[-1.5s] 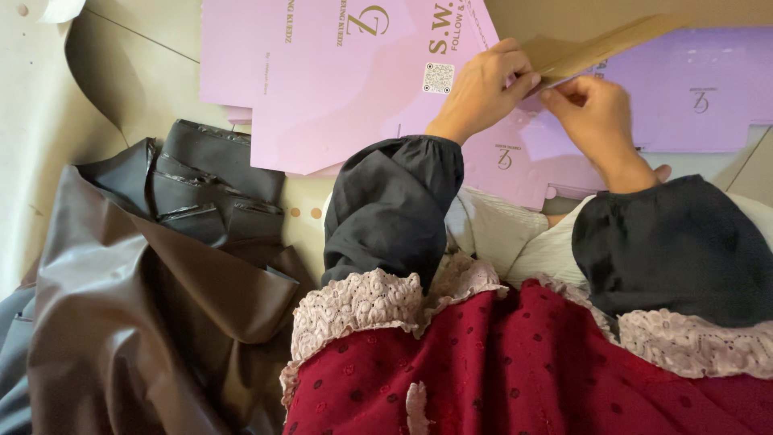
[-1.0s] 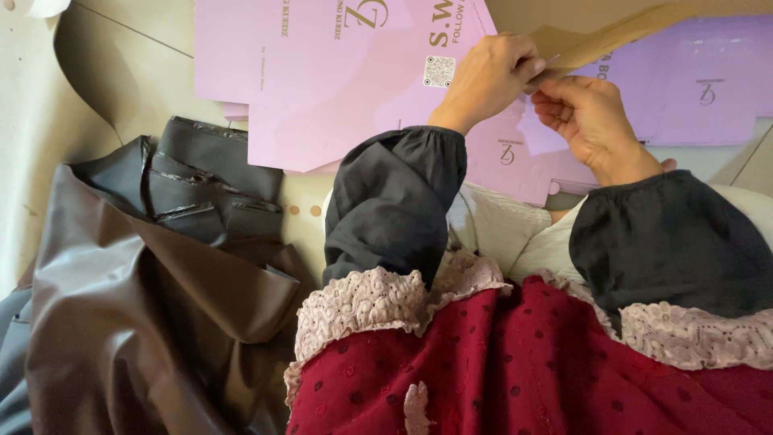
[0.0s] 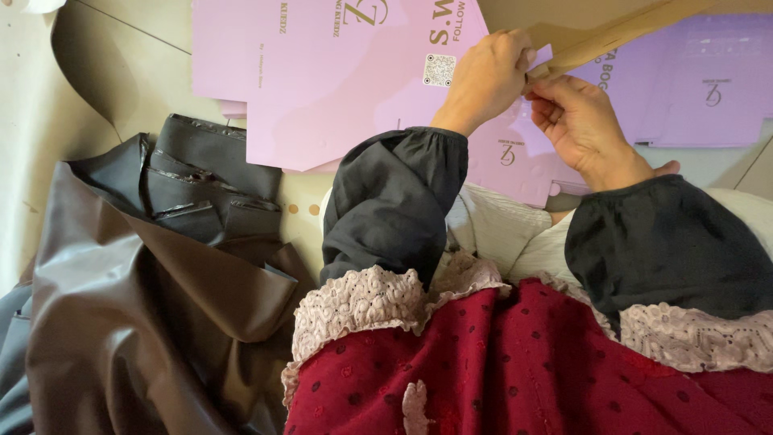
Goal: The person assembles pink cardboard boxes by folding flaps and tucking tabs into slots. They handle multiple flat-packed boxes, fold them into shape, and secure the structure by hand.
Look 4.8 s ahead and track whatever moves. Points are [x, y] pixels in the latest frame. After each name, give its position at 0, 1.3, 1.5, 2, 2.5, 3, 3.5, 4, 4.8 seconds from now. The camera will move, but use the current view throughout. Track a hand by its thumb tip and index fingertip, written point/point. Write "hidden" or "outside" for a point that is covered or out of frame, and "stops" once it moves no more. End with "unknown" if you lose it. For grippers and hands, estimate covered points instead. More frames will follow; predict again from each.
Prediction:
left hand: [524, 54]/[521, 51] [520, 47]/[516, 52] [524, 46]/[522, 47] [507, 46]/[511, 48] [513, 47]/[512, 53] [522, 71]/[520, 72] [518, 48]/[514, 47] [524, 47]/[519, 54] [527, 67]/[528, 56]
right hand: [543, 82]/[538, 82] [530, 89]/[529, 92] [532, 85]/[532, 89] [528, 85]/[525, 87] [524, 87]/[519, 91] [527, 84]/[523, 88] [520, 84]/[519, 90] stops

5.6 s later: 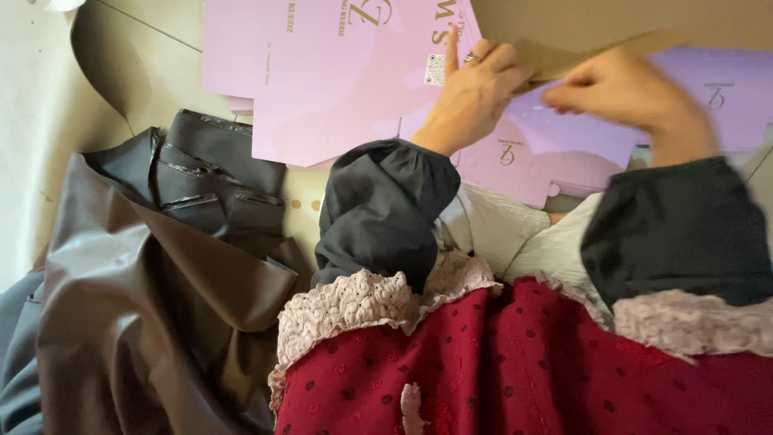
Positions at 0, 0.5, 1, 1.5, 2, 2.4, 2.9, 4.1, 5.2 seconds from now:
pink cardboard box with brown interior: [592, 22] [594, 25] [599, 28] [597, 34] [594, 32] [597, 30] [604, 33] [600, 40] [605, 26]
left hand: [508, 92]/[532, 71] [514, 108]/[532, 95] [508, 116]/[527, 92] [512, 120]/[523, 114] [512, 106]/[517, 103] [516, 104]/[516, 104] [524, 105]/[526, 110] [514, 100]/[525, 102] [514, 89]/[526, 84]
right hand: [551, 96]/[556, 99] [540, 102]/[538, 106] [538, 110]/[544, 106] [542, 106]/[547, 108] [546, 104]/[544, 103] [547, 101]/[544, 97] [549, 109]/[546, 104] [543, 94]/[551, 92] [545, 78]/[545, 71]

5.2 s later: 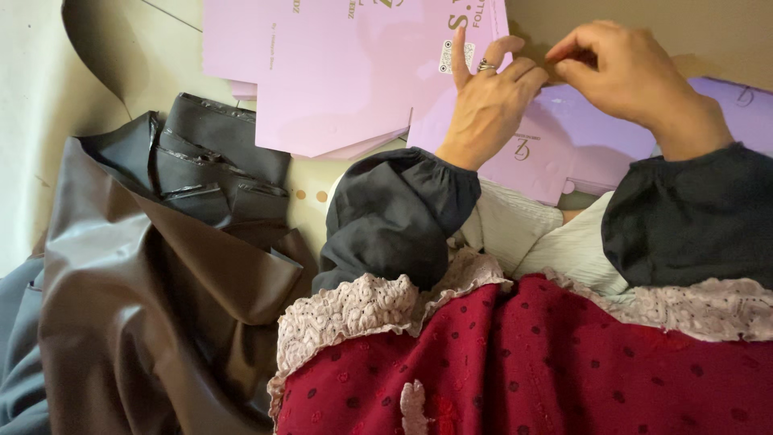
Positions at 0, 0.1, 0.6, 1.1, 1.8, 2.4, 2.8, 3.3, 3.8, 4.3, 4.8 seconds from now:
pink cardboard box with brown interior: [628, 14] [630, 17] [621, 26] [613, 23] [637, 19] [619, 7] outside outside outside outside outside
left hand: [528, 81]/[541, 76] [523, 81]/[537, 78] [506, 80]/[525, 77] [508, 81]/[506, 85] [535, 127]/[527, 125] [543, 133]/[542, 129] [540, 135]/[536, 127] [541, 130]/[547, 129] [544, 131]/[544, 127] [545, 132]/[537, 127] [529, 98]/[524, 97]
right hand: [561, 70]/[561, 62] [561, 88]/[561, 71] [530, 84]/[549, 78] [521, 88]/[521, 81] [554, 129]/[557, 123] [553, 125]/[553, 128] [551, 120]/[548, 124] [543, 129]/[548, 125] [547, 126]/[551, 122] [547, 126]/[552, 121] [554, 101]/[548, 60]

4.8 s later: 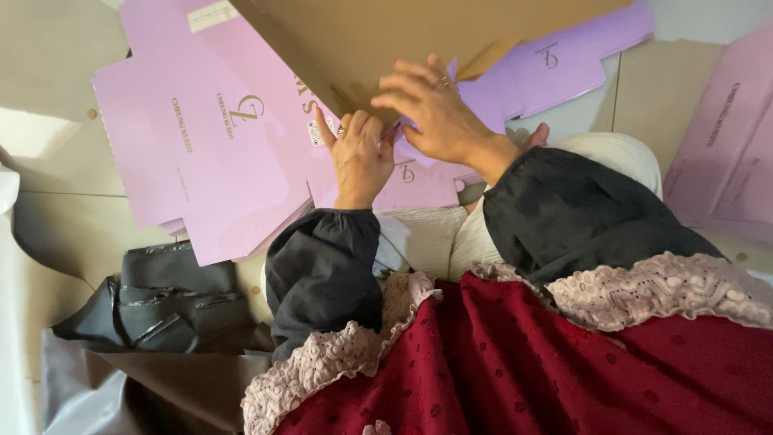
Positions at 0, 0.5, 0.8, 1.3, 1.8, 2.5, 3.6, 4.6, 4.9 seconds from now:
pink cardboard box with brown interior: [374, 30] [293, 61] [312, 59] [382, 61] [387, 61] [407, 56] [360, 49] [271, 82] [272, 84]
left hand: [388, 132]/[383, 134] [378, 128]/[378, 124] [402, 139]/[402, 128] [236, 117]/[195, 117] [259, 104]/[266, 102] [353, 118]/[358, 106] [334, 121]/[314, 78] [335, 90]/[322, 77] [333, 87]/[316, 73]
right hand: [406, 127]/[380, 102] [393, 100]/[426, 54] [390, 109]/[420, 70] [506, 45]/outside [483, 27]/outside [472, 17]/outside [400, 201]/[383, 173] [437, 112]/[426, 84] [418, 90]/[436, 63]

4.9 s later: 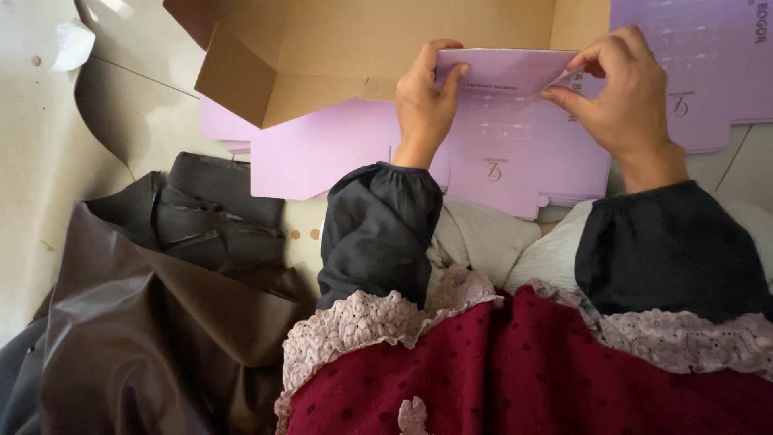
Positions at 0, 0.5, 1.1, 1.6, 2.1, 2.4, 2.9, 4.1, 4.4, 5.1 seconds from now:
pink cardboard box with brown interior: [405, 39] [394, 44] [520, 32] [429, 35] [376, 57] [378, 59] [379, 62] [338, 101] [335, 104] [326, 106]
left hand: [465, 64]/[455, 44] [495, 85]/[515, 62] [487, 113]/[493, 117] [507, 128]/[530, 116] [488, 106]/[499, 89] [496, 107]/[503, 101] [513, 95]/[524, 79] [510, 98]/[509, 102] [509, 92]/[510, 98] [502, 94]/[503, 88]
right hand: [547, 97]/[581, 76] [541, 108]/[572, 86] [610, 61]/[633, 47] [530, 99]/[544, 89] [518, 115]/[523, 92] [532, 103]/[548, 68] [535, 94]/[541, 88] [520, 110]/[532, 117] [528, 107]/[512, 119] [527, 121]/[515, 123]

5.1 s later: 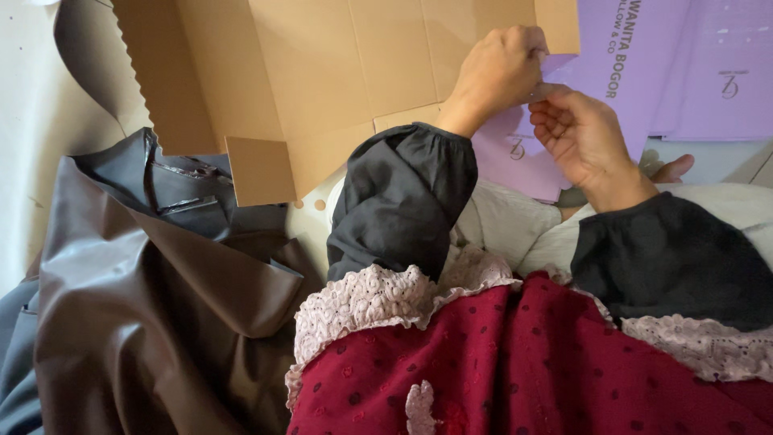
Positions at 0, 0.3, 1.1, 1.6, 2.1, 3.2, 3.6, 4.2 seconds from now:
pink cardboard box with brown interior: [344, 63] [340, 62] [329, 63] [329, 62] [330, 70] [323, 73] [335, 78] [384, 83]
left hand: [537, 59]/[539, 52] [538, 55]/[540, 56] [523, 55]/[532, 62] [553, 52]/[539, 58] [545, 64]/[529, 77] [535, 69]/[549, 57] [532, 88]/[554, 69] [591, 142]/[593, 138]
right hand: [561, 91]/[547, 93] [561, 87]/[549, 91] [553, 99]/[546, 103] [555, 89]/[551, 95] [551, 100]/[548, 104] [540, 86]/[532, 95] [553, 97]/[573, 65] [607, 112]/[575, 68]

